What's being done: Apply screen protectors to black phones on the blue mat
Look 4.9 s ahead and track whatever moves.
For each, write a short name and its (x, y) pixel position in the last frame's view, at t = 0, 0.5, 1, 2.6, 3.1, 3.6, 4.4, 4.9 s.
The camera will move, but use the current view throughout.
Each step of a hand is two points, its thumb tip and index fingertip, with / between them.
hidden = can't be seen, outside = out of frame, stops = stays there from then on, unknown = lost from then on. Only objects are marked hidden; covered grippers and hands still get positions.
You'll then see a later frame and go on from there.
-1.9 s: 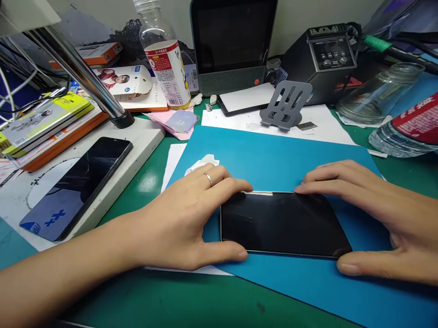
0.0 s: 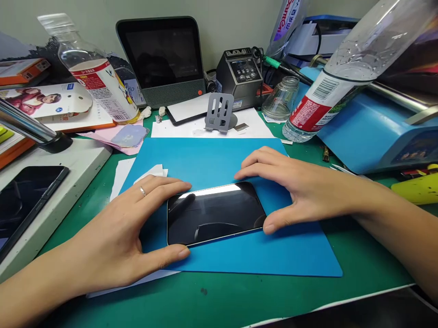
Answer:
clear glass screen protector: (215, 213) (220, 210) (221, 210) (206, 220) (205, 222) (210, 217) (206, 207) (202, 209)
left hand: (184, 243)/(191, 188) (187, 250)/(195, 193) (186, 242)/(196, 193) (180, 243)/(193, 202) (172, 245)/(188, 204) (179, 241)/(193, 205) (166, 252)/(178, 205) (165, 270)/(183, 199)
right hand: (265, 231)/(233, 181) (264, 226)/(231, 183) (259, 220)/(224, 186) unknown

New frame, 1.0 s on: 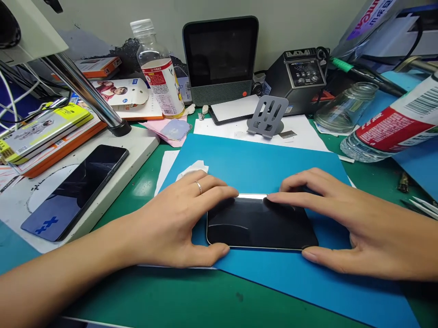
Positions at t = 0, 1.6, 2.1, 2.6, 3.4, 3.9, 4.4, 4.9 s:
clear glass screen protector: (260, 222) (241, 228) (237, 229) (245, 226) (245, 215) (241, 215) (243, 218) (242, 214)
left hand: (227, 247)/(242, 199) (220, 245)/(236, 208) (208, 244)/(229, 208) (216, 243)/(235, 210) (208, 251)/(224, 207) (208, 269)/(230, 203) (210, 262)/(230, 208) (211, 256)/(230, 202)

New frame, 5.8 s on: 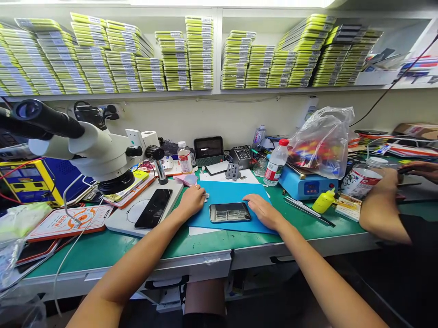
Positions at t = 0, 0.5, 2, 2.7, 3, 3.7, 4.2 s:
white wiping cloth: (205, 196) (212, 193) (217, 214) (218, 210) (214, 210) (235, 207) (217, 207)
left hand: (205, 195)/(204, 196) (212, 191)/(209, 196) (221, 220)/(223, 213) (219, 218)/(226, 211) (214, 216)/(220, 210) (240, 214)/(240, 208) (221, 212)/(222, 208)
right hand: (249, 201)/(242, 202) (246, 202)/(241, 202) (250, 202)/(243, 203) (256, 195)/(246, 198) (256, 195)/(246, 200) (256, 197)/(245, 199) (259, 197)/(246, 194)

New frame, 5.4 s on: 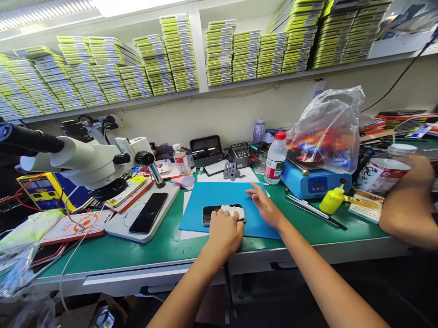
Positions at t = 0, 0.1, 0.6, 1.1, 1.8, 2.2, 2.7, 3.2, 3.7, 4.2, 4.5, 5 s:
white wiping cloth: (233, 212) (235, 212) (208, 217) (237, 217) (227, 215) (227, 217) (205, 220) (233, 213) (211, 215) (229, 214) (231, 214) (218, 217)
left hand: (239, 218)/(238, 218) (241, 218)/(239, 219) (209, 226)/(213, 219) (246, 226)/(242, 227) (234, 220)/(233, 227) (231, 218)/(228, 229) (206, 221)/(203, 240) (242, 220)/(238, 225) (213, 219)/(212, 231) (242, 222)/(237, 225) (243, 225)/(237, 227) (232, 227)/(230, 233)
right hand: (254, 194)/(248, 183) (254, 193)/(247, 183) (251, 192)/(241, 195) (250, 193)/(240, 196) (247, 195)/(239, 198) (248, 195)/(239, 197) (251, 194)/(239, 198) (249, 196)/(238, 199) (247, 196)/(238, 199) (247, 196)/(238, 200) (247, 196)/(238, 200) (244, 199)/(237, 201)

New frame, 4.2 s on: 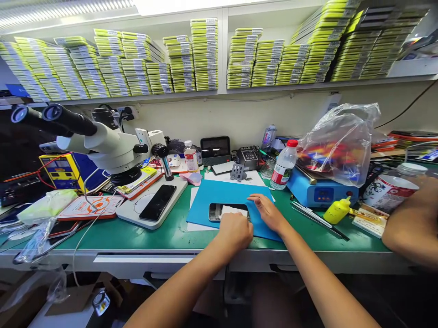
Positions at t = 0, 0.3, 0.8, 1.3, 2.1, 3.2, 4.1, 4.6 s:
white wiping cloth: (235, 212) (237, 213) (224, 215) (212, 205) (225, 200) (224, 208) (239, 215) (242, 213)
left hand: (247, 221)/(241, 224) (248, 224)/(242, 226) (237, 225)/(234, 231) (220, 221)/(216, 213) (241, 216)/(237, 207) (229, 211)/(225, 219) (243, 227)/(243, 221) (249, 222)/(245, 224)
right hand: (255, 197)/(244, 200) (255, 197)/(245, 201) (251, 200)/(243, 202) (248, 203)/(242, 206) (247, 203)/(242, 201) (253, 204)/(243, 206) stops

